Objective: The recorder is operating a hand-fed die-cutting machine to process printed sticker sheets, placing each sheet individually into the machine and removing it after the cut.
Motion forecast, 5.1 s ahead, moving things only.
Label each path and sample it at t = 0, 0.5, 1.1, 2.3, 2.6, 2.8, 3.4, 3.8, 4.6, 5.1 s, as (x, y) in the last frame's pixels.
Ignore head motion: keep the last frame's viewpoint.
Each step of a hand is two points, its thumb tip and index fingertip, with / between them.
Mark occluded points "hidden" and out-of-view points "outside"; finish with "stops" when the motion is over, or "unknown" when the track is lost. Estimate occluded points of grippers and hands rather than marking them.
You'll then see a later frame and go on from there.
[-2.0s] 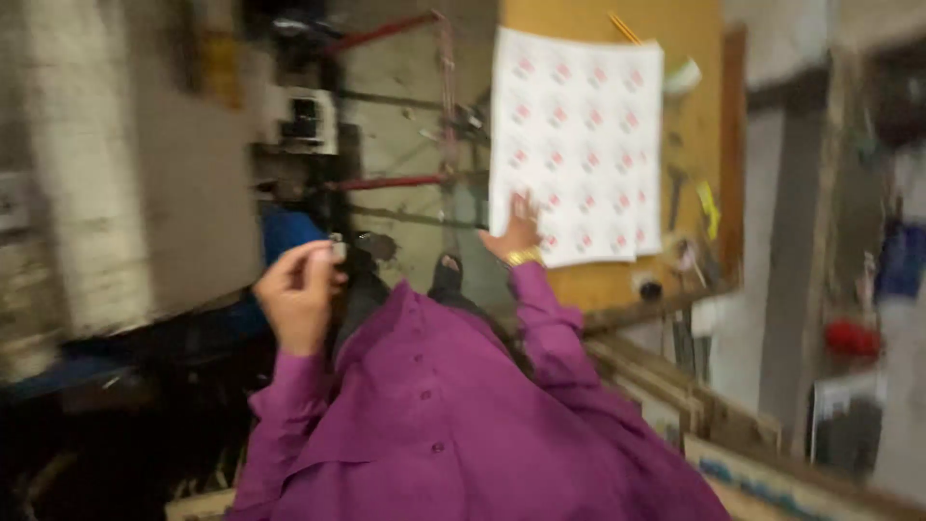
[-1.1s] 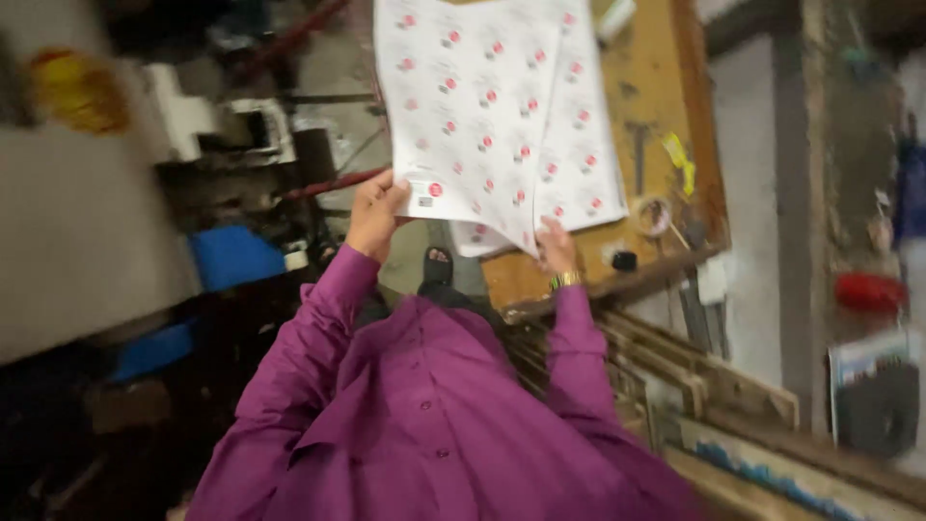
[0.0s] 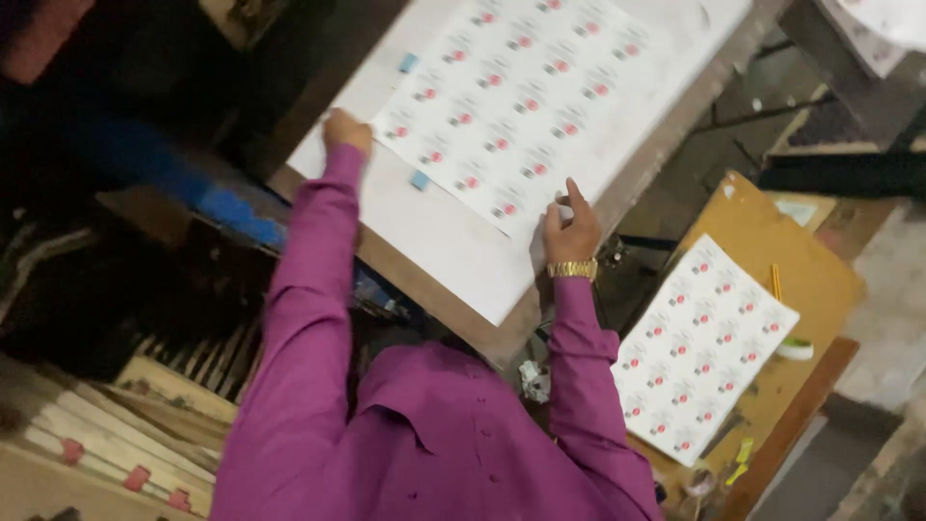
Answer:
printed sticker sheet: (509, 98) hidden hidden outside hidden hidden hidden hidden hidden hidden
printed sticker sheet: (700, 350) (700, 350) (665, 286) (488, 74) (497, 55) (497, 55) (497, 55) (497, 55) (497, 55) hidden
printed sticker sheet: hidden hidden hidden (692, 329) (692, 329) (692, 329) (719, 316) (733, 335) (502, 90) (416, 57)
left hand: (364, 123)/(352, 119) (556, 311)/(559, 305) (626, 363)/(622, 361) (382, 98)/(372, 97) (368, 100)/(354, 88) (435, 174)/(434, 170) (597, 360)/(594, 348) (643, 356)/(652, 344) (389, 116)/(377, 116) (329, 109)/(320, 100)
right hand: (559, 208)/(576, 184) (612, 346)/(657, 332) (659, 366)/(680, 352) (528, 178)/(549, 154) (594, 249)/(609, 230) (622, 315)/(654, 308) (605, 334)/(632, 317) (668, 412)/(684, 405) (537, 199)/(552, 177) (577, 255)/(581, 239)

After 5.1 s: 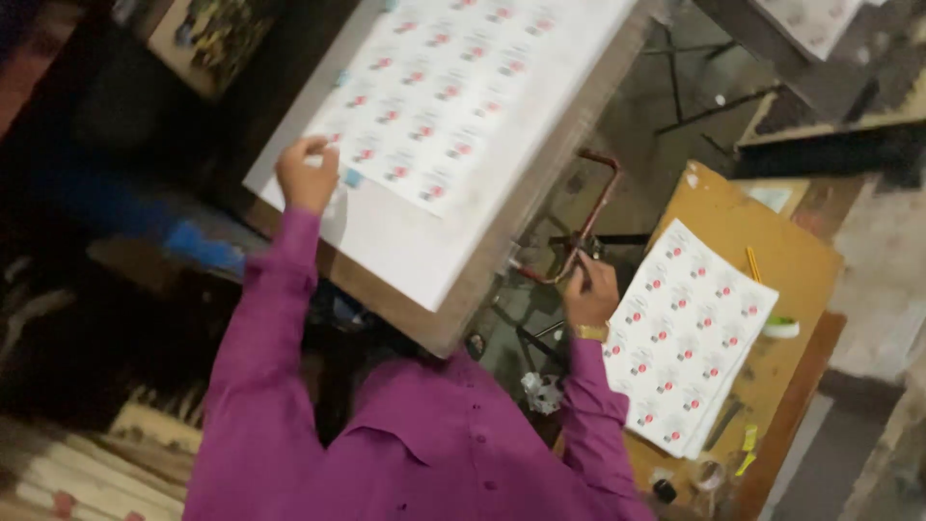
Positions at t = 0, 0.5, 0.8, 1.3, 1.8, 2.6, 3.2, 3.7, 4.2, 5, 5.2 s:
printed sticker sheet: (683, 336) (683, 336) (667, 332) (660, 297) (546, 129) (369, 72) (369, 72) (369, 72) (369, 72) hidden hidden
printed sticker sheet: hidden hidden hidden (683, 329) (683, 329) (683, 329) (653, 299) (654, 297) (585, 158) (415, 82) (415, 82)
left hand: (334, 150)/(325, 143) (593, 380)/(593, 376) (623, 391)/(618, 376) (668, 350)/(674, 333) (421, 194)/(418, 199) (341, 187)/(340, 193) (603, 379)/(600, 366) (658, 353)/(666, 341) (467, 227)/(466, 236) (355, 155)/(351, 142) (474, 279)/(479, 271)
right hand: (580, 267)/(582, 251) (596, 359)/(625, 337) (628, 367)/(648, 349) (658, 401)/(655, 391) (583, 256)/(581, 236) (590, 318)/(613, 301) (617, 351)/(641, 332) (662, 416)/(673, 402) (627, 284)/(629, 259) (590, 284)/(600, 265) (596, 347)/(635, 332)

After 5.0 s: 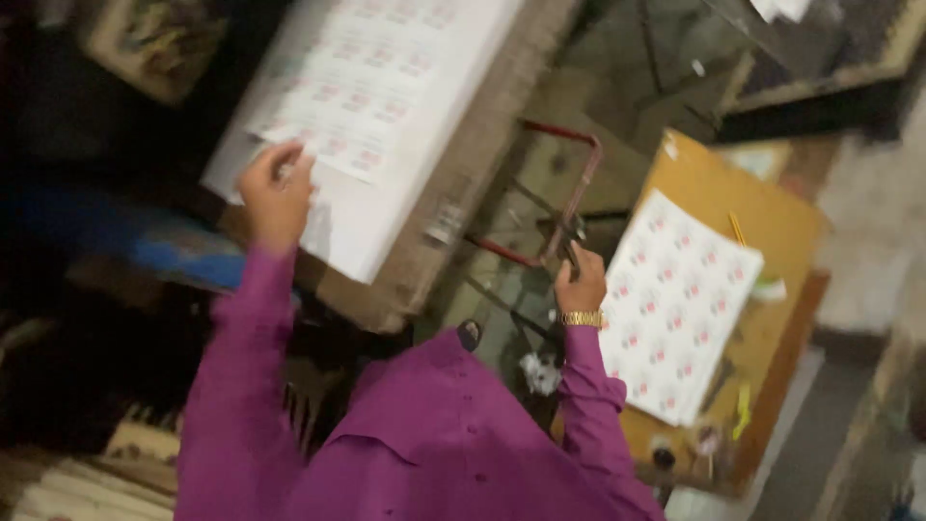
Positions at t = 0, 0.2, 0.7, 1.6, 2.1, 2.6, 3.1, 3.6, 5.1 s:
printed sticker sheet: (674, 307) (674, 307) (661, 295) (570, 179) (384, 83) (259, 65) hidden hidden hidden
printed sticker sheet: hidden hidden hidden (671, 284) (671, 284) (671, 284) (646, 292) (643, 276) hidden
left hand: (311, 163)/(306, 149) (444, 275)/(450, 266) (602, 368)/(602, 356) (472, 252)/(473, 253) (291, 122)/(279, 121) (323, 241)/(333, 242) (568, 370)/(568, 360) (637, 327)/(642, 315) (378, 264)/(386, 257)
right hand: (570, 261)/(577, 241) (586, 320)/(623, 301) (601, 333)/(623, 311) (609, 281)/(611, 253) (450, 180)/(465, 153) (555, 296)/(583, 271) (580, 334)/(605, 312) (671, 385)/(685, 381) (548, 311)/(587, 289)

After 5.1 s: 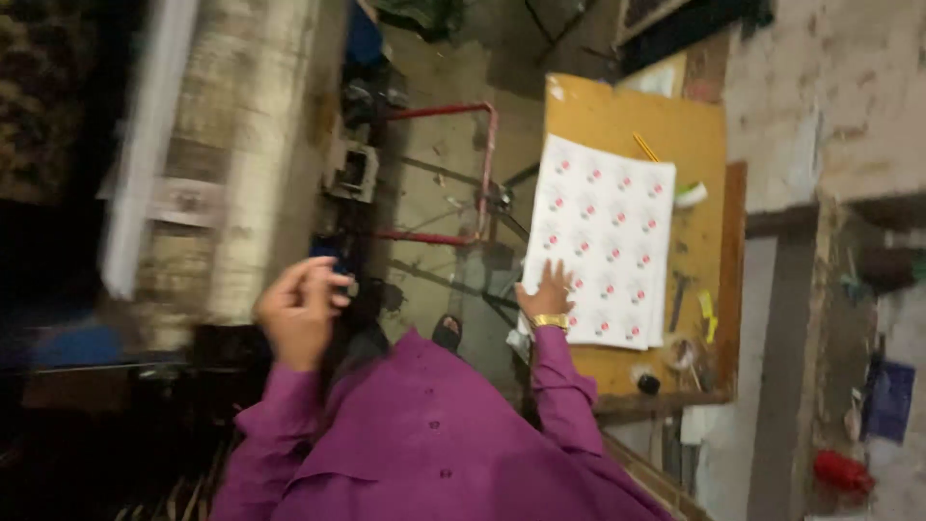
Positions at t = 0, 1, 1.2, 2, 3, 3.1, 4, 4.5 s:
printed sticker sheet: (599, 242) (619, 240) (578, 236) (291, 125) hidden hidden (204, 185) hidden
printed sticker sheet: hidden hidden (632, 253) (632, 253) (629, 257) (621, 256) (408, 119) (322, 114)
left hand: (326, 270)/(333, 262) (572, 273)/(577, 263) (552, 272)/(559, 261) (200, 200)/(188, 201) (559, 340)/(553, 328) (564, 328)/(557, 322) (316, 228)/(323, 234) (217, 181)/(204, 182)
right hand: (517, 290)/(549, 260) (626, 329)/(633, 317) (593, 307)/(588, 306) (379, 213)/(379, 181) (554, 307)/(569, 281) (562, 308)/(578, 282) (499, 225)/(494, 201) (386, 203)/(393, 175)

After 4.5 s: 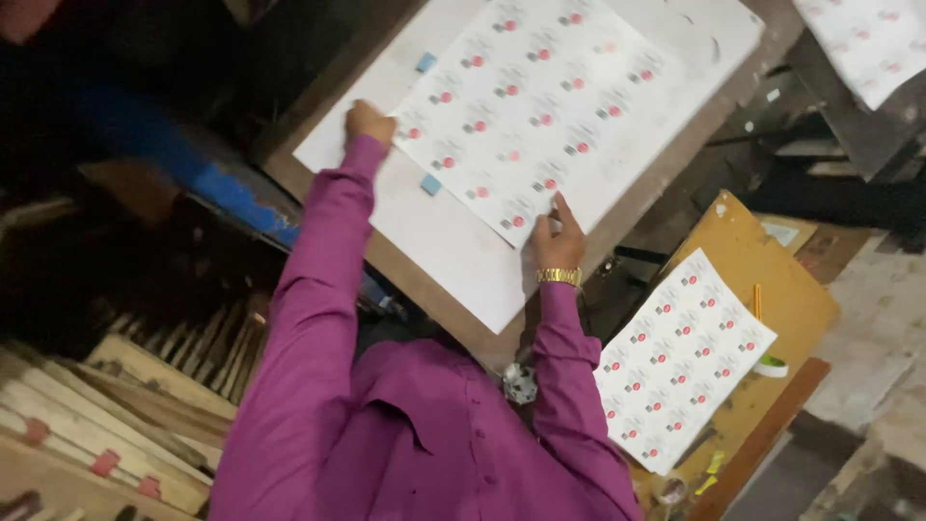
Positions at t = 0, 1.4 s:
printed sticker sheet: (680, 359) (701, 332)
left hand: (387, 120)/(373, 114) (635, 363)/(642, 351)
right hand: (546, 218)/(565, 195) (657, 415)/(668, 409)

